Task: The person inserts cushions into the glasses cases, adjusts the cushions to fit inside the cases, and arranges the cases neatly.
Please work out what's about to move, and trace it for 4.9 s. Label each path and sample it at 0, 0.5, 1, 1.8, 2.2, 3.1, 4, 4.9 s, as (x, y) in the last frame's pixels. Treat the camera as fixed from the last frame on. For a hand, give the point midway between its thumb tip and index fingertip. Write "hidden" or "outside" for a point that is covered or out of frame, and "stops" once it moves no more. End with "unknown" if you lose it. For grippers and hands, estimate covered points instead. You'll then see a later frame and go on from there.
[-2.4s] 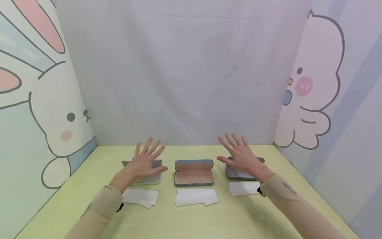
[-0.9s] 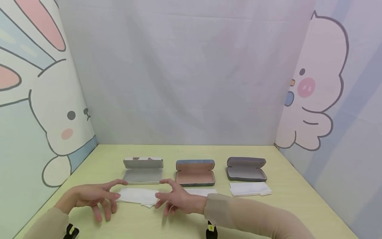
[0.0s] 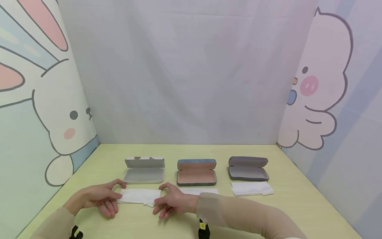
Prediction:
white folded cloth cushion: (140, 197) (140, 197) (140, 196) (140, 188) (142, 173) (144, 176) stops
left hand: (120, 195) (121, 196) (122, 199) (124, 191) (124, 176) (129, 178) (126, 172) (127, 173)
right hand: (154, 198) (153, 199) (154, 199) (152, 193) (153, 179) (157, 181) (161, 171) (157, 175)

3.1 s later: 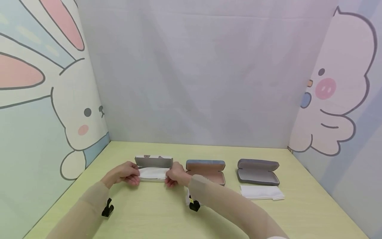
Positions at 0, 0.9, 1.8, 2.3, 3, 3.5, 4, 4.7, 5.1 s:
right hand: (165, 179) (169, 170) (165, 174) (165, 174) (166, 172) (165, 173) (164, 175) (164, 178) (166, 175)

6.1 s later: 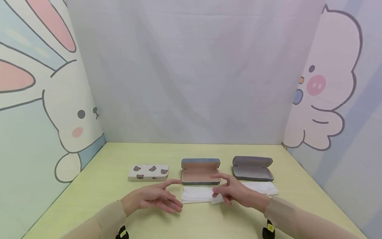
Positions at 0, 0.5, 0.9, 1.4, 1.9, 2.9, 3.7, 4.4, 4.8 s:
white folded cloth cushion: (201, 195) (201, 195) (202, 195) (202, 195) (203, 195) (204, 188) (200, 175) stops
left hand: (177, 193) (181, 196) (184, 195) (184, 195) (186, 197) (187, 191) (185, 177) (185, 179) (184, 183)
right hand: (213, 185) (221, 195) (221, 197) (220, 196) (219, 197) (220, 191) (216, 176) stops

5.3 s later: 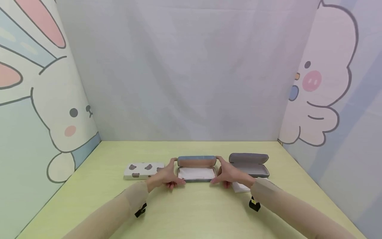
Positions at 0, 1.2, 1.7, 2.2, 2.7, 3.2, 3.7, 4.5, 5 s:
left hand: (180, 172) (181, 172) (180, 172) (181, 173) (182, 174) (183, 177) (184, 178) (184, 179) (191, 168)
right hand: (213, 170) (211, 171) (212, 171) (211, 174) (211, 174) (210, 176) (210, 175) (210, 177) (224, 163)

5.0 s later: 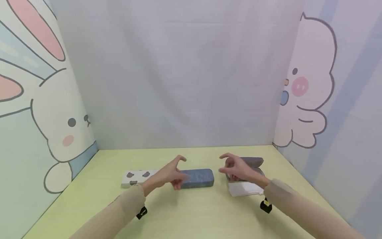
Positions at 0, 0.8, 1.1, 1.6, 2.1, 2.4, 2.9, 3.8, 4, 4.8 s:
white folded cloth cushion: (246, 189) (246, 189) (250, 188) (252, 189) (252, 190) (251, 189) (252, 189) (247, 172) stops
left hand: (188, 172) (231, 188) (233, 189) (235, 189) (236, 189) (237, 190) (237, 193) (233, 175) stops
right hand: (220, 167) (269, 187) (268, 188) (270, 191) (269, 191) (268, 191) (267, 192) (264, 174) (262, 172) (261, 174)

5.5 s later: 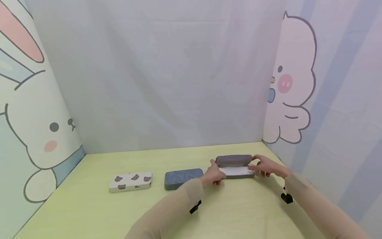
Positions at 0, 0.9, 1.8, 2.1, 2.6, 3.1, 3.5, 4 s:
left hand: (219, 170) (223, 174) stops

